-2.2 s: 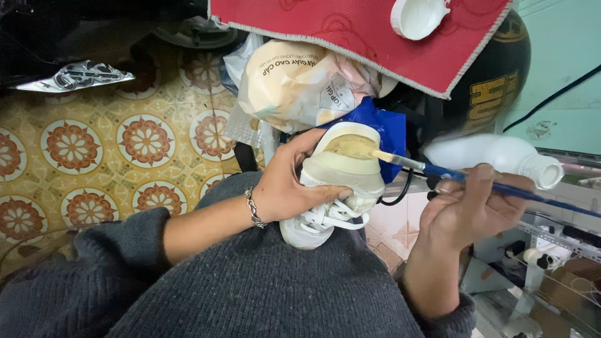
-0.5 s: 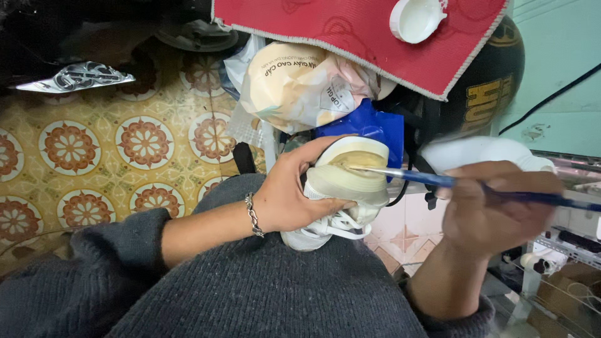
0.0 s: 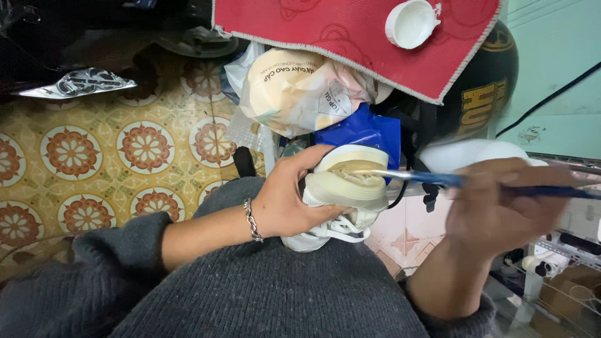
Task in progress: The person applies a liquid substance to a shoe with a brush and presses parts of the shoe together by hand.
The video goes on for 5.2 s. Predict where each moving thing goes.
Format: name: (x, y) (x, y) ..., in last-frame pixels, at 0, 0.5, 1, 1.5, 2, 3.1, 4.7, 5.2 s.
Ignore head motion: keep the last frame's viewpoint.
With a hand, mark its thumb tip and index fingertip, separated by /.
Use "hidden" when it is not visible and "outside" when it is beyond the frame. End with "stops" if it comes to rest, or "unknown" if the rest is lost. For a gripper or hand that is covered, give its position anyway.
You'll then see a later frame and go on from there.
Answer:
white and grey sneaker: (340, 195) (346, 212) (343, 208) (322, 194) (318, 185) (323, 186) (354, 226) (352, 233)
blue-handled paintbrush: (474, 183) (486, 218) (485, 219) (532, 99) (529, 72) (538, 88) (471, 288) (468, 297)
left hand: (351, 205)/(347, 162) (343, 223)/(355, 180) (341, 219)/(349, 175) (333, 209)/(318, 155) (329, 197)/(315, 146) (334, 200)/(322, 145) (345, 238)/(366, 195) (347, 250)/(364, 202)
right hand: (474, 154)/(502, 179) (519, 206)/(544, 228) (482, 207)/(530, 224) (517, 66)/(537, 92) (507, 32)/(517, 63) (547, 63)/(548, 88) (526, 283)/(526, 285) (545, 309)/(574, 297)

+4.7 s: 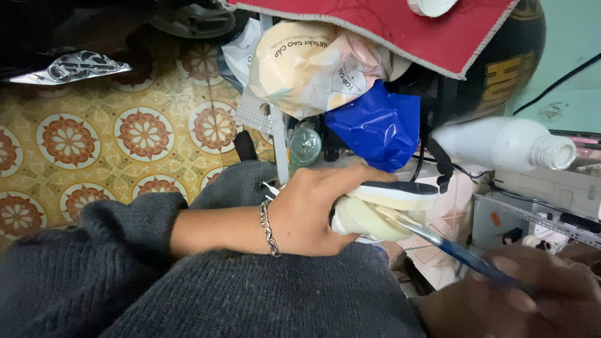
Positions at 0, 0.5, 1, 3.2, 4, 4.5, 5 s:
white and grey sneaker: (376, 212) (374, 219) (369, 215) (363, 207) (341, 178) (343, 174) (344, 174)
blue-handled paintbrush: (488, 271) (488, 281) (486, 278) (509, 251) (578, 64) (598, 60) outside
left hand: (366, 224)/(389, 179) (369, 237)/(388, 187) (366, 235)/(381, 182) (358, 224)/(372, 171) (353, 190)/(340, 136) (355, 185)/(342, 132) (355, 183)/(346, 134)
right hand: (546, 265)/(547, 268) (571, 292)/(599, 279) (561, 275)/(593, 277) (555, 265)/(511, 269) (541, 9)/(554, 42) (594, 10)/(579, 43) outside

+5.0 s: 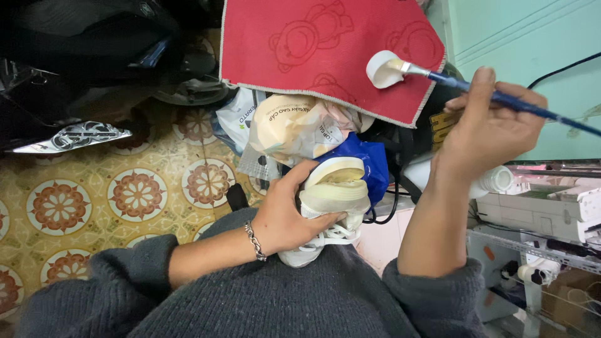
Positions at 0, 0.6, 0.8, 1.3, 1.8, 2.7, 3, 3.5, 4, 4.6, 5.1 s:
white and grey sneaker: (332, 206) (332, 207) (335, 208) (337, 212) (345, 220) (350, 229) (350, 230) (353, 233) (350, 230) (340, 218) (327, 207)
blue-handled paintbrush: (498, 97) (492, 123) (491, 129) (507, 166) (460, 239) (457, 235) (457, 239) (467, 246) (466, 243) (502, 172) (487, 101)
left hand: (341, 212)/(329, 173) (342, 214)/(329, 170) (343, 216)/(332, 173) (340, 225)/(337, 183) (337, 233)/(348, 191) (341, 241)/(355, 199) (342, 242)/(356, 201) (342, 243)/(358, 205) (342, 239)/(353, 201) (341, 232)/(346, 187) (335, 222)/(325, 178)
right hand: (485, 72)/(499, 91) (488, 99)/(493, 115) (488, 106)/(488, 122) (537, 166)/(526, 177) (464, 226)/(507, 247) (471, 226)/(496, 234) (477, 226)/(497, 243) (497, 243)/(516, 255) (489, 233)/(480, 250) (525, 167)/(527, 183) (458, 70)/(471, 90)

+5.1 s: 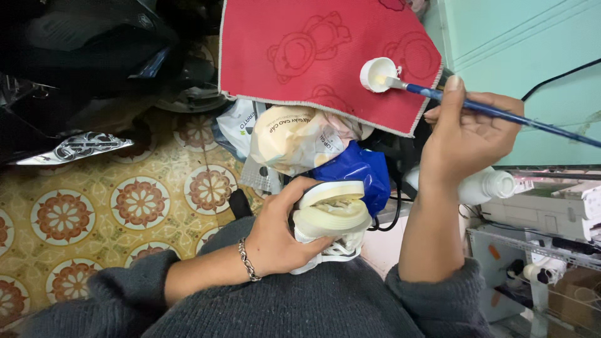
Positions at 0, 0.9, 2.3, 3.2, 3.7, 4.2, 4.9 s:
white and grey sneaker: (329, 220) (333, 218) (353, 237) (352, 240) (357, 246) (360, 249) (362, 252)
blue-handled paintbrush: (488, 111) (497, 97) (464, 249) (464, 248) (471, 244) (475, 259) (484, 270)
left hand: (337, 235)/(326, 190) (339, 230)/(325, 185) (349, 251)/(357, 207) (353, 252)/(357, 210) (352, 260)/(362, 216) (357, 261)/(363, 218) (357, 263)/(363, 224)
right hand: (458, 80)/(471, 100) (490, 72)/(489, 93) (481, 243)/(492, 246) (483, 239)/(491, 244) (493, 233)/(501, 240) (502, 249)/(510, 256) (503, 270)/(505, 271)

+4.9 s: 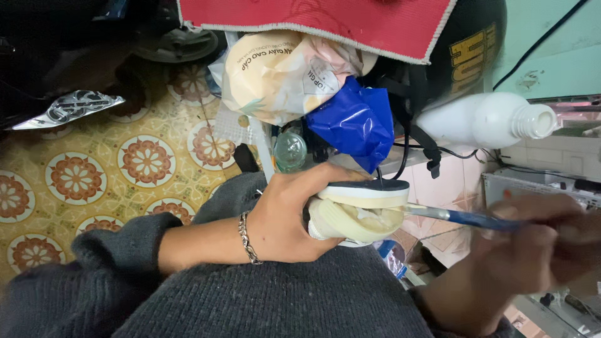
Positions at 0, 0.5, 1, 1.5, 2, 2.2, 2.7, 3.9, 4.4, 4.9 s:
white and grey sneaker: (356, 212) (349, 204) (345, 195) (338, 191) (334, 192) (318, 186) (227, 140) (196, 113) (228, 120) (280, 127)
blue-handled paintbrush: (502, 225) (485, 224) (498, 194) (498, 188) (505, 191) (516, 190) (415, 210) (303, 205) (334, 194) (377, 183)
left hand: (351, 225)/(358, 180) (345, 221)/(355, 171) (353, 212)/(345, 162) (347, 205)/(333, 153) (343, 210)/(331, 153) (330, 208)/(318, 146) (113, 106)/(214, 70) (250, 180)/(257, 135) (283, 185)/(288, 118) (328, 150)/(312, 111)
right hand: (527, 225)/(529, 226) (572, 242)/(532, 230) (523, 183)/(543, 198) (500, 174)/(522, 192) (501, 172)/(513, 186) (535, 181)/(553, 201) (382, 195)/(390, 179) (267, 209)/(287, 171) (299, 209)/(318, 163) (334, 209)/(363, 149)

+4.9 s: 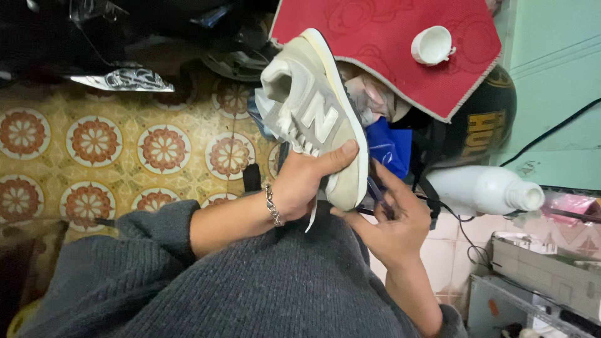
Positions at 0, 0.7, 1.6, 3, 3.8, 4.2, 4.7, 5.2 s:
white and grey sneaker: (317, 120) (321, 120) (381, 169) (347, 152) (343, 131) (349, 128) stops
blue-handled paintbrush: (378, 195) (371, 216) (439, 149) (414, 148) (519, 130) (522, 116) (531, 138) (516, 161)
left hand: (350, 147)/(344, 120) (362, 152)/(349, 123) (381, 223)/(389, 118) (350, 179)/(360, 121) (371, 137)/(371, 100) (375, 130)/(373, 103) (375, 121)/(374, 94) (373, 122)/(372, 96)
right hand: (335, 208)/(375, 163) (345, 206)/(396, 163) (393, 177)/(406, 133) (390, 162)/(386, 139) (489, 87)/(496, 95) (491, 77)/(491, 84) (520, 108)/(517, 116) (509, 138)/(510, 145)

